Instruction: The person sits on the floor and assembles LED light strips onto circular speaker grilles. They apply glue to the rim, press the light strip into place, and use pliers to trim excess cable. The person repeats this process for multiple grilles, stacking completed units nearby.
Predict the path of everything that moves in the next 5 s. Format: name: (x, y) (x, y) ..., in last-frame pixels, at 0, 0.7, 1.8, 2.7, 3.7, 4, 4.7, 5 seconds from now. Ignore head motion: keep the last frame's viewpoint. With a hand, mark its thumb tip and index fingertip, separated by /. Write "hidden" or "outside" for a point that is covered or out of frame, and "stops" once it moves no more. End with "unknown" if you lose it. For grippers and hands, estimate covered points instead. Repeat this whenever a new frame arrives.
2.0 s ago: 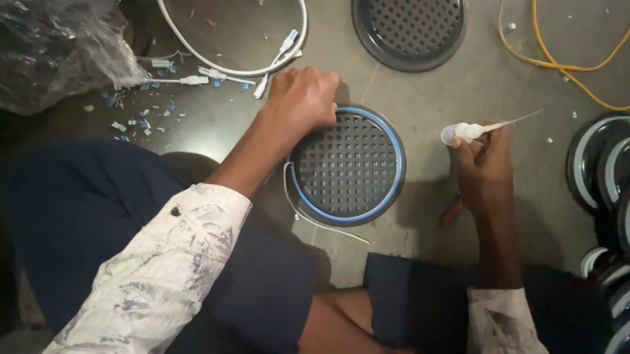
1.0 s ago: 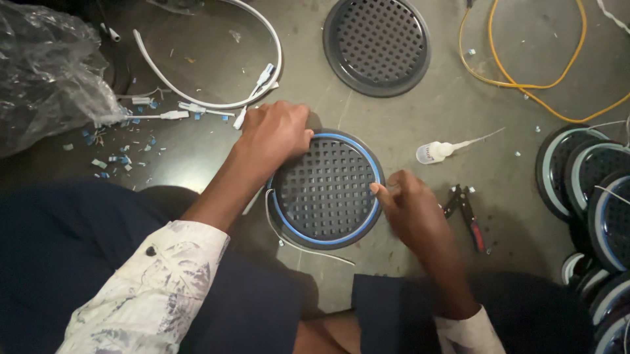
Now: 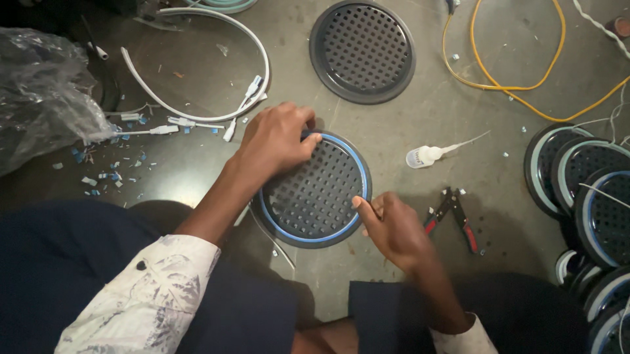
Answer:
black round speaker grille with blue LED strip: (313, 189) (313, 188) (326, 188) (314, 194) stops
red and black cutting pliers: (453, 211) (453, 211) (453, 211) (453, 211) (432, 207) (414, 207) (325, 192) (314, 178)
left hand: (317, 139)/(310, 125) (311, 137)/(302, 125) (315, 135)/(316, 127) (296, 134)/(294, 129) stops
right hand: (354, 202)/(375, 218) (360, 198)/(377, 219) (373, 187)/(388, 188) (370, 190)/(384, 202) (422, 220)/(459, 206) (417, 211)/(419, 211) (319, 187)/(328, 174) (310, 173)/(319, 186)

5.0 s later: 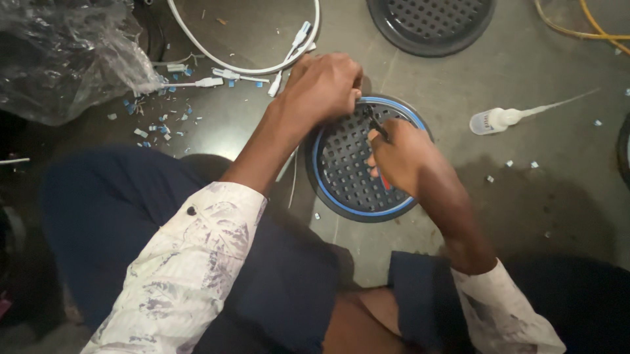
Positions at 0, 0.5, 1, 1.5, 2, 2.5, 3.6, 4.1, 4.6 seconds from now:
red and black cutting pliers: (380, 138) (368, 129) (380, 137) (392, 141) (423, 140) (440, 127) (438, 134) stops
left hand: (357, 93)/(352, 89) (357, 95)/(350, 89) (352, 92)/(348, 96) (375, 89)/(379, 84) (410, 100)/(418, 105) (422, 101)/(421, 102) (426, 106)/(424, 111) (424, 112)/(424, 114) (424, 116)/(423, 119)
right hand: (371, 133)/(377, 149) (367, 132)/(374, 153) (377, 133)/(381, 143) (381, 134)/(376, 148) (422, 133)/(406, 146) (436, 142)/(444, 148) (428, 131)/(438, 133) (423, 133)/(442, 137) (423, 135)/(440, 131)

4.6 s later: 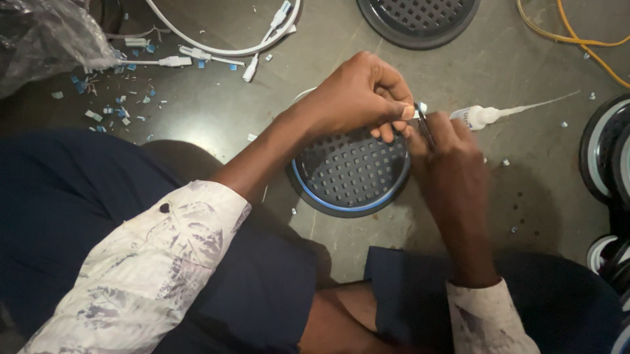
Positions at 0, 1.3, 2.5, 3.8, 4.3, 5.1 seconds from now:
white glue bottle with long nozzle: (476, 117) (476, 117) (476, 117) (428, 131) (421, 123) (449, 129)
red and black cutting pliers: (425, 129) (429, 179) stops
left hand: (410, 110)/(409, 113) (351, 86)/(368, 78) (337, 93)/(358, 84) (334, 87)/(360, 86) stops
right hand: (409, 129)/(425, 126) (411, 138)/(414, 116) (463, 148)/(487, 147) (429, 138)/(434, 122) (426, 129)/(432, 113) (448, 134)/(460, 120)

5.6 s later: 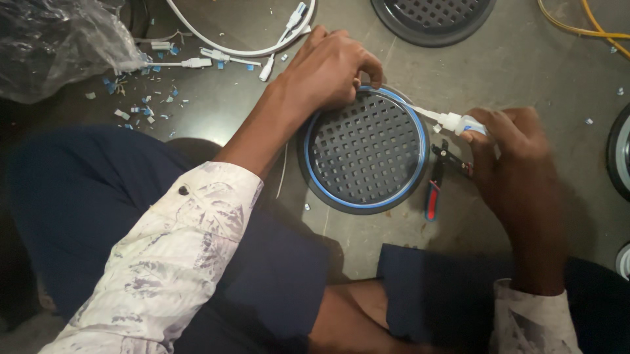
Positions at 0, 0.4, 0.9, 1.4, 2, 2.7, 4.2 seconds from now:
black round speaker grille with blue LED strip: (364, 148) (364, 148) (366, 151) (367, 152) (365, 156) (365, 153) (377, 149)
white glue bottle with long nozzle: (464, 125) (480, 125) (509, 96) (435, 101) (446, 101) (505, 92) (520, 89)
left hand: (352, 81)/(375, 84) (351, 81)/(374, 84) (355, 82)/(378, 84) (352, 85)/(379, 85) (352, 88)/(378, 86) (354, 85)/(378, 85) (315, 123)/(303, 125)
right hand: (467, 131)/(474, 117) (489, 133)/(494, 114) (509, 108)/(519, 100) (448, 114)/(463, 95) (448, 125)/(460, 98) (476, 113)/(501, 94) (416, 139)/(449, 117)

